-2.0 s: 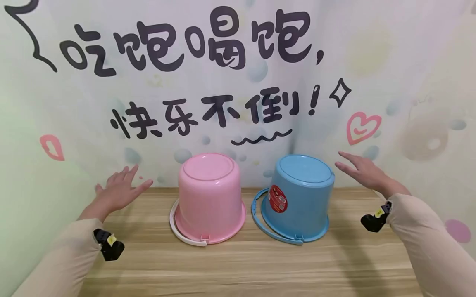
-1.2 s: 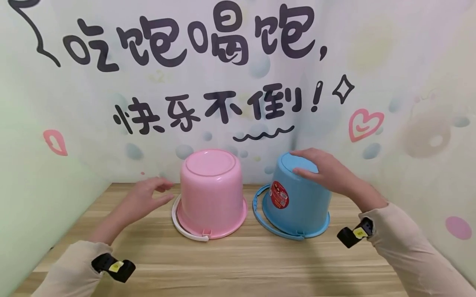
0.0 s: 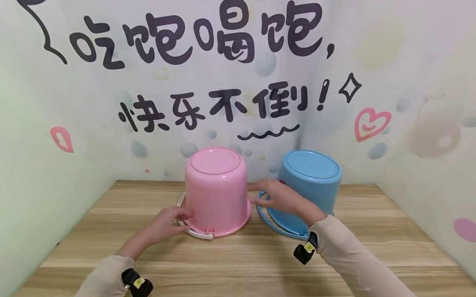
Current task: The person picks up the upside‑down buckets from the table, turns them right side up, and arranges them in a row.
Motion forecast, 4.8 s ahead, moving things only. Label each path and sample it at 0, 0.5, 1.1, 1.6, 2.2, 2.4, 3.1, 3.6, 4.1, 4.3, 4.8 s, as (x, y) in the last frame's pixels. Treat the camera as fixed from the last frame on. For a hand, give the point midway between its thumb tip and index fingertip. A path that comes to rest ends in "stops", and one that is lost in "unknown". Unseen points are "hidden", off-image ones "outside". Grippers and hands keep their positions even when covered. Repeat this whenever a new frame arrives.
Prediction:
pink bucket with white handle: (216, 192) (216, 192) (216, 192) (216, 193) (216, 192) (216, 192) (216, 186) (218, 179) (219, 170) (219, 166) (218, 160)
left hand: (191, 223) (191, 227) (193, 232) (194, 232) (194, 232) (194, 232) (193, 228) (193, 221) (195, 211) (196, 208) (197, 199)
right hand: (247, 196) (244, 210) (243, 222) (243, 223) (244, 222) (244, 221) (244, 218) (246, 213) (251, 202) (254, 197) (257, 184)

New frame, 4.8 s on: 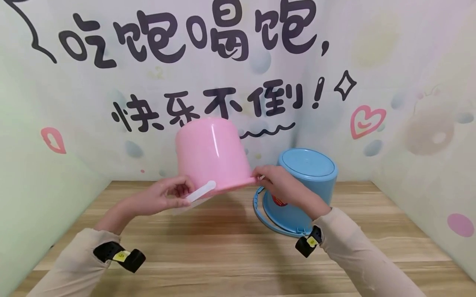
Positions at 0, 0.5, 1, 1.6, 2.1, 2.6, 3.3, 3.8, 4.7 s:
pink bucket with white handle: (213, 160) (211, 163) (214, 171) (218, 177) (218, 180) (213, 180) (206, 170) (205, 170) (205, 183)
left hand: (191, 200) (189, 186) (188, 178) (189, 166) (184, 162) (177, 156) (161, 149) (161, 147) (163, 156)
right hand: (252, 183) (250, 172) (251, 160) (247, 147) (242, 143) (240, 141) (247, 156) stops

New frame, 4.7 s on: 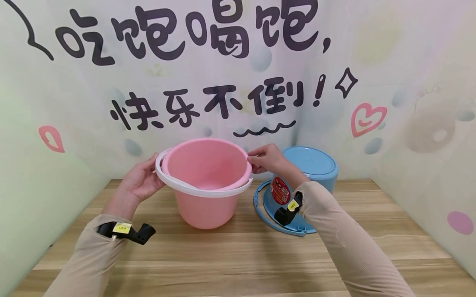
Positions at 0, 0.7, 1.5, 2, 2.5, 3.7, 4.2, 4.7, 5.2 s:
left hand: (163, 154) (163, 157) (159, 163) (162, 169) (164, 173) (165, 181) (175, 197) (198, 212) (237, 216)
right hand: (245, 157) (245, 159) (242, 159) (242, 159) (243, 158) (255, 169) (270, 182) (293, 194) (312, 200)

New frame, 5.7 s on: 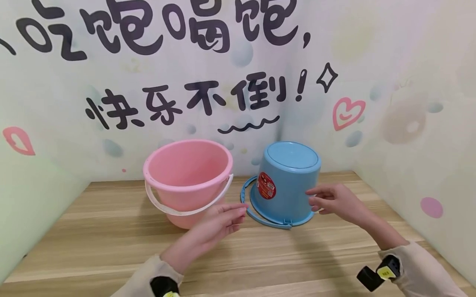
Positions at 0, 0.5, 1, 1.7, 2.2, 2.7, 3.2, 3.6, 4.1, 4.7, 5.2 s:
blue bucket with red label: (286, 184) (286, 184) (286, 184) (286, 184) (287, 183) (288, 183) (288, 181) (289, 178) (292, 174) (294, 171) (293, 168)
left hand: (246, 208) (259, 201) (261, 197) (265, 207) (264, 219) (263, 220) (265, 217) (266, 215) (273, 211) (279, 209) (280, 204)
right hand: (307, 197) (317, 199) (319, 195) (314, 194) (313, 200) (313, 203) (316, 201) (318, 197) (322, 194) (325, 193) (327, 191)

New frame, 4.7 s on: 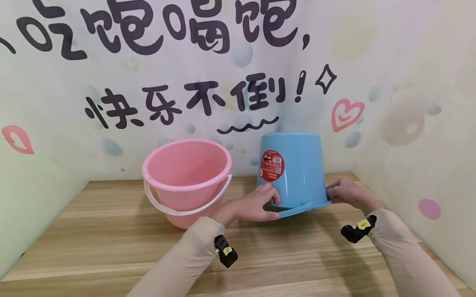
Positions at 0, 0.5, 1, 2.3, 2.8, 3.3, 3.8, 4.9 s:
blue bucket with red label: (292, 172) (291, 168) (292, 166) (297, 172) (300, 185) (303, 186) (304, 184) (301, 169)
left hand: (278, 210) (279, 204) (282, 198) (282, 179) (278, 173) (274, 165) (273, 161) (264, 147)
right hand: (323, 193) (326, 192) (329, 190) (340, 174) (340, 172) (338, 164) (334, 154) (342, 163)

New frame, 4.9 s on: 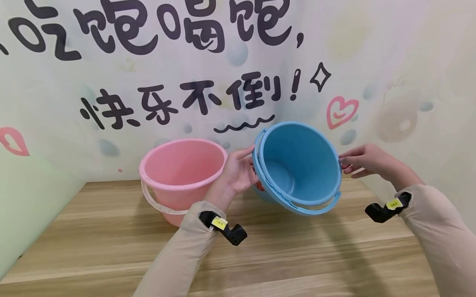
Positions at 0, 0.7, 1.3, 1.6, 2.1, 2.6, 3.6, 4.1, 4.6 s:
blue bucket with red label: (297, 167) (295, 165) (292, 172) (289, 174) (288, 177) stops
left hand: (260, 145) (256, 145) (251, 147) (248, 149) (248, 153) (248, 156) (246, 167) (247, 172) (247, 174)
right hand: (337, 160) (336, 157) (329, 153) (326, 152) (324, 152) (324, 154) stops

